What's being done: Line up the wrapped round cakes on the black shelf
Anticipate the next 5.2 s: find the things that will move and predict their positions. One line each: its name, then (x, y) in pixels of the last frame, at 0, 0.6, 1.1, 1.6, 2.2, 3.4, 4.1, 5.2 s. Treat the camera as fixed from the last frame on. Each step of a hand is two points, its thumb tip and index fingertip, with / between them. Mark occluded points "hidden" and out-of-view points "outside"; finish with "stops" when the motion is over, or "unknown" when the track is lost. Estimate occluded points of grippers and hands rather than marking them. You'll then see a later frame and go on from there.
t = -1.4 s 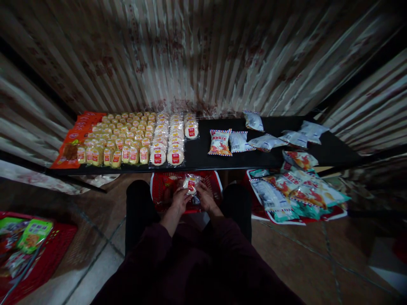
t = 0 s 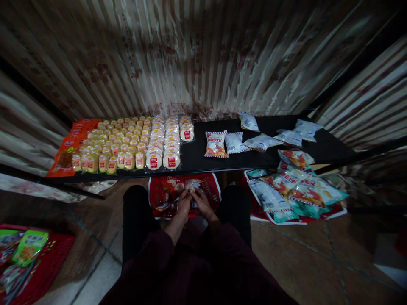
wrapped round white cake with red label: (191, 191) (192, 190) (195, 191) (197, 190) (196, 187) (198, 182) (198, 173) (196, 154)
left hand: (192, 194)/(191, 190) (189, 198)/(188, 192) (190, 196)/(189, 191) (191, 197)/(192, 192) (195, 191)/(196, 191) (195, 185)/(198, 185) (197, 177)/(197, 176) (192, 171)/(188, 159)
right hand: (191, 191)/(190, 189) (196, 191)/(195, 189) (199, 191)/(198, 189) (201, 193)/(201, 188) (200, 193)/(199, 186) (207, 185)/(205, 181) (205, 175)/(205, 171) (204, 157)/(203, 155)

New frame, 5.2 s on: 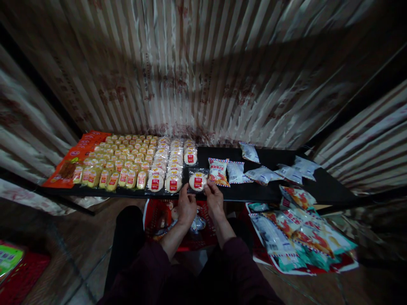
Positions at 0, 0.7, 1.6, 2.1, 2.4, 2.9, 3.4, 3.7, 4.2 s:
wrapped round white cake with red label: (198, 180) (196, 172) (192, 165) (191, 163) stops
left hand: (192, 198)/(190, 184) (193, 188)/(192, 177) (195, 185)/(193, 172) (194, 182)/(193, 169) (194, 180)/(194, 169) (193, 180)/(193, 169) (194, 180)/(194, 169) (194, 182)/(196, 172) (195, 196)/(198, 188)

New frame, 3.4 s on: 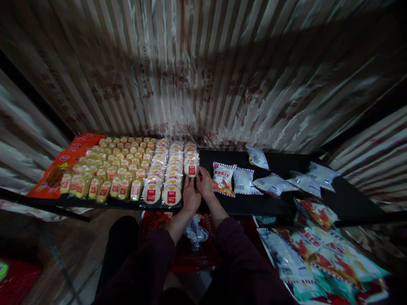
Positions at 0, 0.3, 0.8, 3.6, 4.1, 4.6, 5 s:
left hand: (195, 190)/(195, 177) (195, 192)/(197, 180) (195, 210)/(199, 200) unknown
right hand: (199, 177)/(196, 167) (200, 179)/(196, 172) (198, 198)/(193, 193) (170, 218)/(170, 219) unknown

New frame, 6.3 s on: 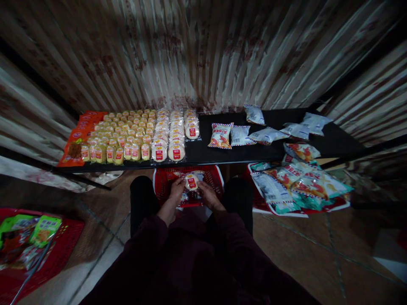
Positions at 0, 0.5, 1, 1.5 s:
left hand: (187, 179)/(186, 178) (189, 180)/(188, 178) (192, 187)/(193, 178) (194, 187)/(188, 180)
right hand: (197, 183)/(196, 183) (199, 183)/(198, 181) (203, 183)/(202, 180) (206, 180)/(201, 180)

